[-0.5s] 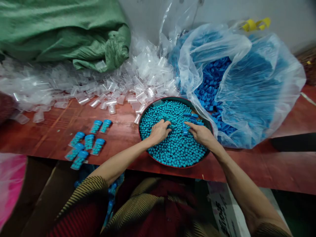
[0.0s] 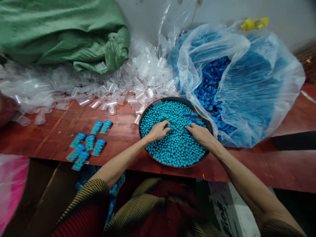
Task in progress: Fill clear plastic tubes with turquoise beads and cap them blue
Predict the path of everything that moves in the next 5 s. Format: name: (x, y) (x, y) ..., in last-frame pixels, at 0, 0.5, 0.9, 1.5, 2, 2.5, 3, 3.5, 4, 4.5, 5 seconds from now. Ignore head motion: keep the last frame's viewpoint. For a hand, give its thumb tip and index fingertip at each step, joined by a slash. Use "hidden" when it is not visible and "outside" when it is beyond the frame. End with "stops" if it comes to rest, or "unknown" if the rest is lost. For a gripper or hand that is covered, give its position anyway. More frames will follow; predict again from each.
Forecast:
clear plastic tube with turquoise beads: (167, 127) (168, 130) (169, 134) (171, 137) (171, 140) (171, 137) (171, 139) (170, 138) (165, 142) (138, 139) (113, 136)
blue plastic cap: (188, 126) (174, 129) (175, 129) (173, 132) (173, 136) (173, 131) (171, 133) (171, 132) (165, 135) (140, 134) (118, 132)
left hand: (169, 129)/(171, 127) (171, 129)/(171, 129) (172, 132)/(172, 128) (176, 135)/(175, 128) (176, 137)/(175, 132) (171, 135)/(170, 128) (174, 136)/(173, 130) (174, 134)/(172, 128) (169, 137)/(168, 134) (131, 130)/(132, 126) (168, 127)/(168, 120)
right hand: (192, 130)/(187, 130) (178, 130)/(174, 126) (178, 131)/(174, 126) (180, 139)/(172, 132) (181, 133)/(180, 128) (165, 144)/(172, 127) (166, 145)/(170, 128) (164, 144)/(172, 125) (157, 149)/(164, 130) (201, 133)/(192, 129) (202, 129)/(207, 129)

